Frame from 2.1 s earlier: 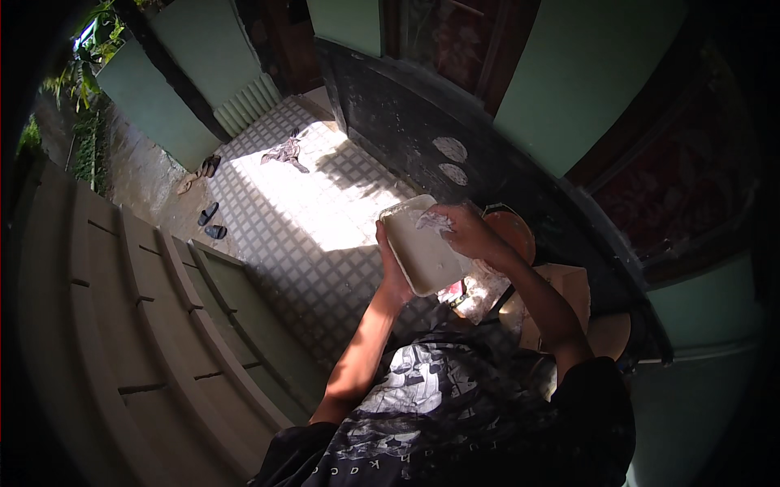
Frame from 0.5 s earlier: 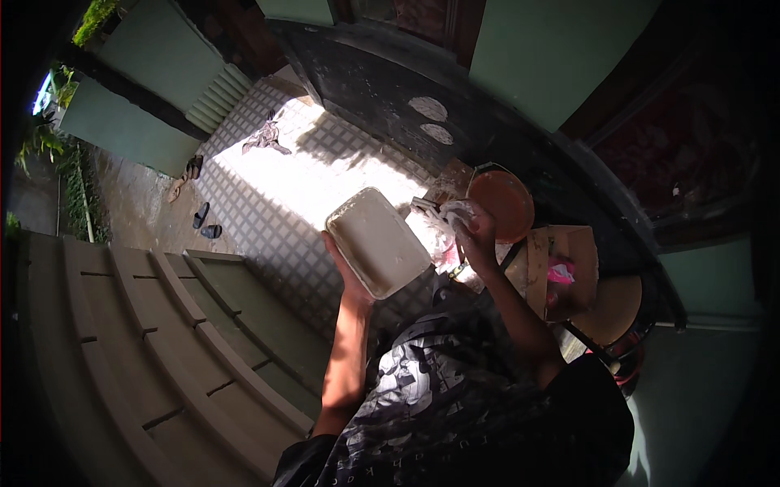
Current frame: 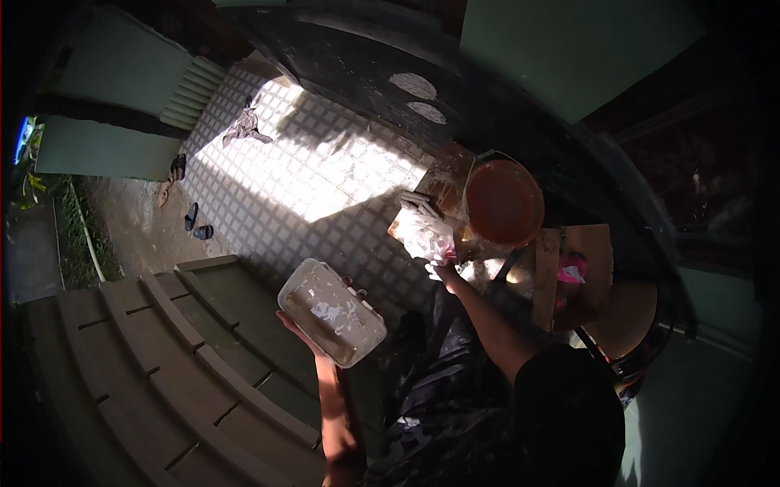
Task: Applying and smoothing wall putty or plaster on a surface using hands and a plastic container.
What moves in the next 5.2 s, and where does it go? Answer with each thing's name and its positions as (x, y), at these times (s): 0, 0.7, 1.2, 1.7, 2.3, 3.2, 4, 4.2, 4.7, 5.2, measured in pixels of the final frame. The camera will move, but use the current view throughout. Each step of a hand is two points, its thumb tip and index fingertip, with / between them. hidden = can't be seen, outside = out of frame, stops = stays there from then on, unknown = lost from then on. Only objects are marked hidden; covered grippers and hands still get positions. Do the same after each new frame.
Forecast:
rectangular plastic putty container: (331, 313) (333, 320) (336, 327) (330, 337) (335, 336) (334, 336) (321, 326) (314, 325) (351, 302) (346, 313)
left hand: (284, 313)/(322, 274) (284, 321)/(326, 284) (289, 331)/(325, 295) (285, 346)/(317, 306) (298, 345)/(327, 309) (296, 345)/(327, 310) (274, 329)/(307, 296) (271, 323)/(309, 293) (295, 290)/(349, 269) (281, 298)/(344, 276)
right hand: (425, 265)/(429, 256) (440, 252)/(439, 244) (408, 251)/(404, 241) (410, 247)/(417, 238) (427, 236)/(420, 229) (422, 242)/(421, 239) (445, 246)/(443, 243) (446, 246)/(447, 243) (388, 287)/(386, 272) (332, 272)/(319, 249)

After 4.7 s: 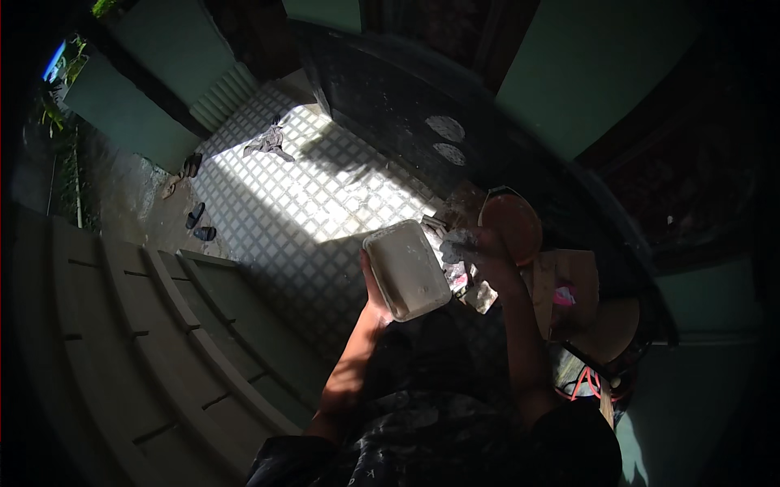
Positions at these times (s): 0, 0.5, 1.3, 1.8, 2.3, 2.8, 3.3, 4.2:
rectangular plastic putty container: (406, 270) (417, 263) (409, 258) (427, 262) stops
left hand: (357, 252)/(406, 243) (363, 242)/(421, 231) (353, 242)/(413, 223) (367, 244)/(424, 225) (366, 240)/(423, 218) (367, 243)/(426, 222) (365, 242)/(421, 220) (362, 247)/(425, 225)
right hand: (451, 247)/(447, 238) (413, 226)/(405, 205) (431, 268)/(409, 255) (414, 231)/(397, 221) (445, 252)/(420, 243) (427, 234)/(408, 223) (450, 263)/(423, 251) (441, 233)/(421, 229)

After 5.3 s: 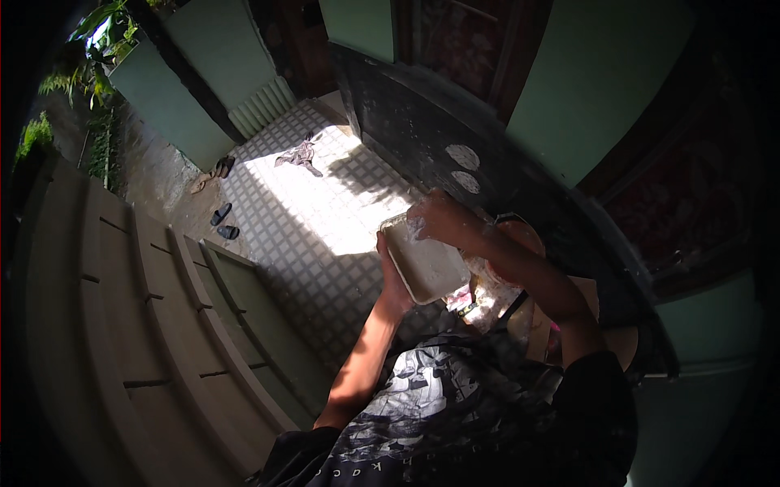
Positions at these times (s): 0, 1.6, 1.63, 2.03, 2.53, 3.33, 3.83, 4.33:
rectangular plastic putty container: (425, 257) (421, 259) (421, 260) (419, 264) (412, 275) (400, 313) (406, 331) (407, 329)
left hand: (376, 236)/(429, 229) (373, 242)/(423, 236) (372, 243)/(423, 236) (371, 245)/(424, 237) (364, 255)/(413, 247) (359, 301)/(382, 290) (365, 318)/(403, 306) (372, 319)/(409, 304)
right hand: (423, 233)/(409, 223) (429, 241)/(417, 219) (428, 241)/(417, 219) (425, 245)/(416, 234) (434, 260)/(418, 244) (484, 326)/(485, 320) (449, 331)/(454, 320) (457, 322)/(457, 311)

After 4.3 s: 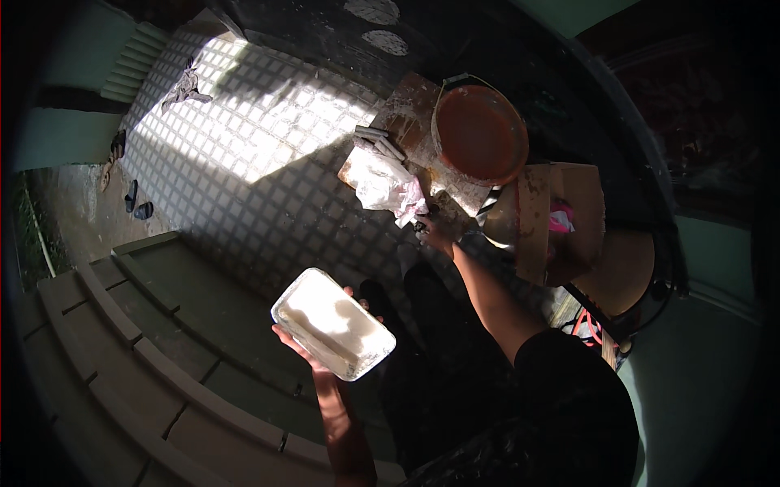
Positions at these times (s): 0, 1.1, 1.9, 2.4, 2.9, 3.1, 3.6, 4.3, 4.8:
rectangular plastic putty container: (333, 324) (321, 335) (331, 320) (345, 316) (350, 313) (353, 311) (355, 312) (365, 301) (356, 301)
clear plastic bag of white powder: (386, 183) (359, 184) (437, 188) (471, 213) (453, 225) (454, 219) (447, 208) stops
left hand: (277, 325)/(324, 281) (269, 341)/(310, 294) (275, 324)/(322, 282) (286, 320)/(337, 279) (291, 316)/(349, 274) (290, 317)/(351, 276) (294, 313)/(355, 273) (302, 302)/(358, 265) (298, 303)/(349, 265)
right hand: (416, 236)/(413, 219) (379, 184)/(384, 182) (486, 215)/(478, 201) (495, 232)/(488, 226) (471, 251)/(476, 245) (457, 238)/(461, 229) (466, 228)/(473, 217) (453, 220)/(454, 208) (458, 227)/(464, 203)

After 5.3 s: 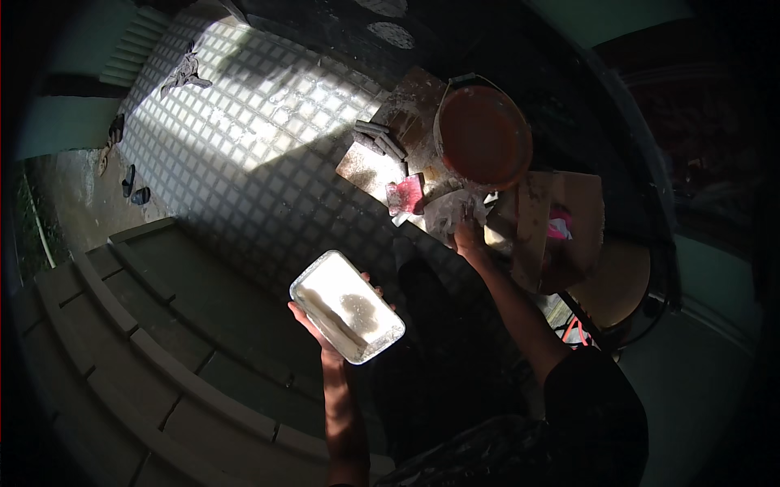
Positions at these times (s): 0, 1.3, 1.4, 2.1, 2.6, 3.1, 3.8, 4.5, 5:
rectangular plastic putty container: (347, 307) (358, 302) (356, 303) (369, 296) (359, 307) (350, 315) (401, 298) (419, 378) (381, 392)
clear plastic bag of white powder: (453, 214) (456, 208) (454, 207) (473, 200) (447, 206) (435, 214) (492, 263) stops
left hand: (298, 299)/(354, 263) (302, 298)/(358, 266) (301, 300)/(356, 268) (309, 294)/(364, 263) (308, 304)/(361, 272) (294, 316)/(343, 283) (312, 290)/(397, 244) (299, 357)/(434, 321) (258, 375)/(385, 345)
right hand: (464, 218)/(472, 201) (445, 214)/(449, 192) (442, 212)/(447, 195) (451, 209)/(460, 189) (444, 192)/(444, 193) (429, 204)/(427, 205) (499, 213)/(495, 203) (413, 366)/(400, 336) (412, 412)/(375, 389)

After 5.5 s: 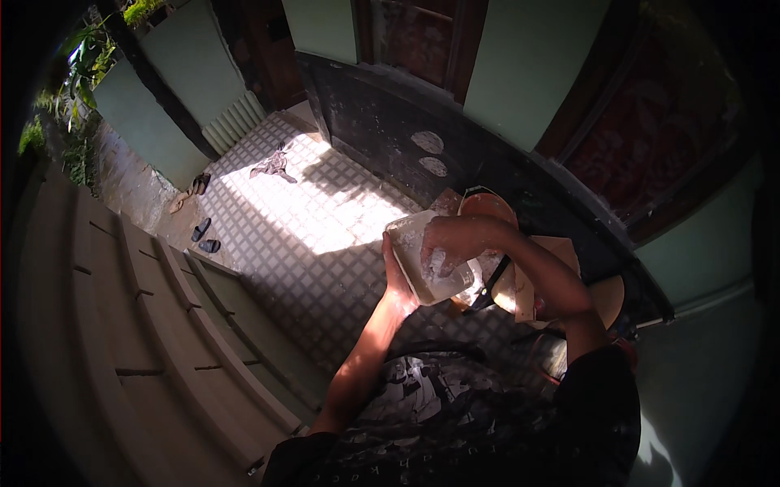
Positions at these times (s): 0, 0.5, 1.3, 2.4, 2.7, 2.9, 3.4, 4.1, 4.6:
rectangular plastic putty container: (429, 258) (427, 263) (428, 266) (426, 265) (421, 265) (425, 265) (428, 267) (427, 279) (409, 310)
left hand: (382, 235)/(432, 229) (381, 239)/(432, 231) (382, 239)/(432, 233) (376, 241)/(427, 234) (373, 242)/(424, 234) (377, 242)/(427, 235) (381, 244)/(429, 240) (386, 258)/(426, 251) (367, 297)/(395, 289)
right hand: (446, 268)/(428, 263) (438, 242)/(423, 233) (423, 235)/(408, 225) (430, 258)/(412, 245) (423, 256)/(413, 238) (425, 256)/(420, 236) (443, 267)/(430, 255) (469, 271)/(463, 265) (465, 297)/(463, 290)

